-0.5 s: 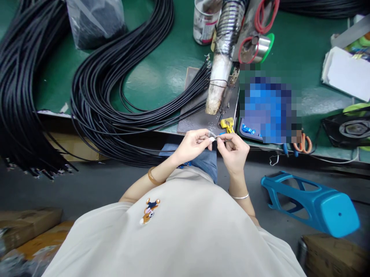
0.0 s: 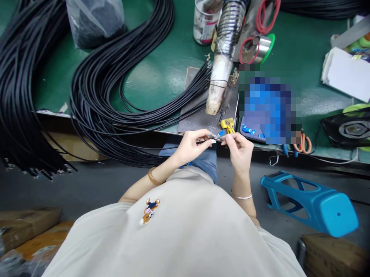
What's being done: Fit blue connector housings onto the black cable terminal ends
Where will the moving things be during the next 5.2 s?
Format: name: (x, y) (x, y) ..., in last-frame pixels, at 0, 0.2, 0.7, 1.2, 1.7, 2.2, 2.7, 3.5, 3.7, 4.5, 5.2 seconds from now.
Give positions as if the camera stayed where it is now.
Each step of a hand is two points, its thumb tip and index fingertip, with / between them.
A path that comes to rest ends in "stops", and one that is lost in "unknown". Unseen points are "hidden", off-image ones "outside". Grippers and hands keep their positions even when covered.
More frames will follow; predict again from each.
black cable with terminal end: (201, 140) (201, 140) (201, 142) (201, 141) (201, 139) (201, 134) (205, 129) (204, 130) (203, 131) (205, 126) (203, 130)
blue connector housing: (223, 133) (222, 132) (220, 140) (219, 140) (217, 139) (218, 133) (219, 127) (220, 128) (220, 128) (222, 124) (219, 127)
thin metal pick tool: (231, 127) (231, 127) (230, 126) (230, 126) (232, 117) (234, 111) (235, 106) (236, 104) (236, 104) (234, 95) (236, 102)
left hand: (215, 142)/(215, 142) (215, 140)/(213, 142) (216, 142)/(213, 148) (215, 143)/(213, 145) (215, 141)/(214, 143) (216, 134)/(212, 138) (216, 129)/(213, 133) (217, 130)/(213, 134) (219, 130)/(214, 134) (223, 125)/(215, 130) (218, 130)/(214, 133)
right hand: (225, 136)/(221, 140) (218, 138)/(219, 142) (223, 139)/(220, 140) (223, 135)/(222, 144) (221, 134)/(219, 146) (237, 136)/(238, 131) (221, 131)/(221, 132) (222, 133)/(221, 134) (223, 132)/(222, 133) (222, 129)/(220, 129) (222, 131)/(220, 132)

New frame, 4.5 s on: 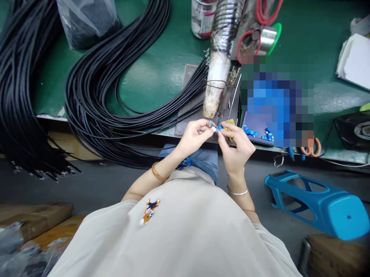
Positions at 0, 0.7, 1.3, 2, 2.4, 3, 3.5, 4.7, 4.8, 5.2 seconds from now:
black cable with terminal end: (202, 129) (201, 133) (202, 130) (201, 139) (200, 140) (202, 134) (203, 131) hidden hidden hidden
blue connector housing: (220, 128) (218, 131) (220, 127) (219, 137) (219, 137) (219, 132) (220, 129) hidden hidden hidden
thin metal pick tool: (234, 96) (236, 104) (233, 95) hidden hidden hidden (236, 100) (266, 124) (273, 123) hidden
left hand: (221, 129)/(214, 133) (217, 133)/(212, 137) (215, 129)/(211, 135) (213, 142)/(210, 146) (217, 141)/(211, 145) (216, 133)/(208, 140) (217, 130)/(212, 135) (200, 142)/(200, 142) (193, 125)/(195, 124) (190, 109)/(190, 108)
right hand: (221, 133)/(218, 133) (221, 135)/(219, 136) (219, 133)/(217, 133) (224, 138)/(221, 135) (227, 140)/(226, 140) (220, 139)/(220, 138) (220, 135)/(219, 137) (266, 132)/(272, 136) (261, 130)/(269, 134) (256, 133)/(258, 134)

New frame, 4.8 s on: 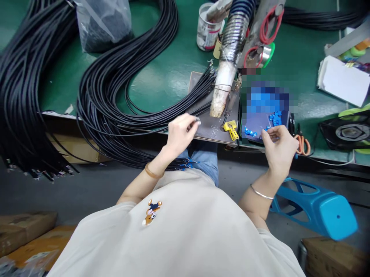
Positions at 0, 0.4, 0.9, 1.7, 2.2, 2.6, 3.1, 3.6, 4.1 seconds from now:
black cable with terminal end: hidden hidden (199, 104) (198, 110) (212, 141) (207, 139) (209, 144) (215, 162) (201, 140)
blue connector housing: hidden hidden hidden (268, 128) (234, 134) (228, 135) (232, 137) (259, 136) (227, 137)
thin metal pick tool: (270, 125) hidden hidden (260, 122) (238, 117) (237, 117) (238, 120) (253, 132) (238, 119)
left hand: (200, 124)/(200, 124) (195, 111)/(195, 110) (193, 109)/(195, 111) (212, 117)/(211, 114) (221, 140)/(219, 144) (225, 139)/(218, 143) (225, 147)/(222, 152) (218, 167)/(215, 171) (217, 138)/(210, 140)
right hand: (260, 130)/(267, 135) (255, 133)/(257, 135) (260, 128)/(262, 130) (270, 127)/(275, 131) (238, 137)/(237, 138) (233, 139)/(232, 141) (239, 138)/(240, 141) (262, 140)/(259, 142) (227, 140)/(227, 141)

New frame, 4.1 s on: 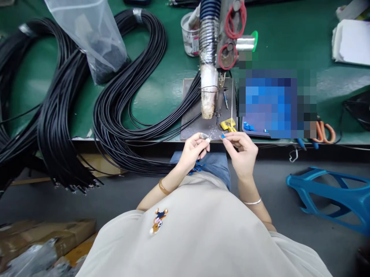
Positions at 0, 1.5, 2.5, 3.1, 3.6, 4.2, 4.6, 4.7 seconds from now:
black cable with terminal end: (198, 143) (205, 144) (203, 140) (203, 137) (203, 134) stops
blue connector housing: (223, 136) (219, 134) (220, 136) (221, 132) (218, 130) stops
thin metal pick tool: (232, 117) (226, 108) (228, 118) (225, 115) hidden hidden hidden hidden
left hand: (213, 139)/(208, 142) (219, 144)/(218, 145) (218, 137)/(213, 142) (217, 135)/(213, 139) (219, 131)/(212, 139) (217, 129)/(212, 137) stops

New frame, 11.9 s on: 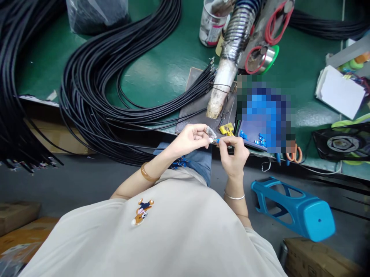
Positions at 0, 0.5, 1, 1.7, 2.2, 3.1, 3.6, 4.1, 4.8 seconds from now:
black cable with terminal end: (201, 135) (200, 137) (200, 138) (201, 137) (201, 139) (201, 141) (202, 143) (201, 135) (202, 128)
blue connector housing: (218, 141) (219, 142) (218, 143) (219, 136) (220, 138) (219, 142) (219, 146) (218, 137) (220, 129)
thin metal pick tool: hidden hidden hidden hidden hidden hidden (232, 120) (230, 136) (230, 133)
left hand: (211, 144)/(213, 140) (214, 146)/(210, 141) (214, 147)/(211, 142) (212, 144)/(212, 143) (211, 145)/(210, 145) (213, 143)/(212, 144) (216, 145)/(214, 147) (215, 140)/(210, 139) (216, 132)/(212, 130)
right hand: (220, 141)/(220, 143) (221, 139)/(224, 141) (221, 140)/(224, 142) (224, 143)/(221, 136) (221, 144)/(218, 135) (216, 143)/(217, 146) (220, 140)/(220, 149) (241, 139)/(242, 135) (220, 136)/(221, 139)

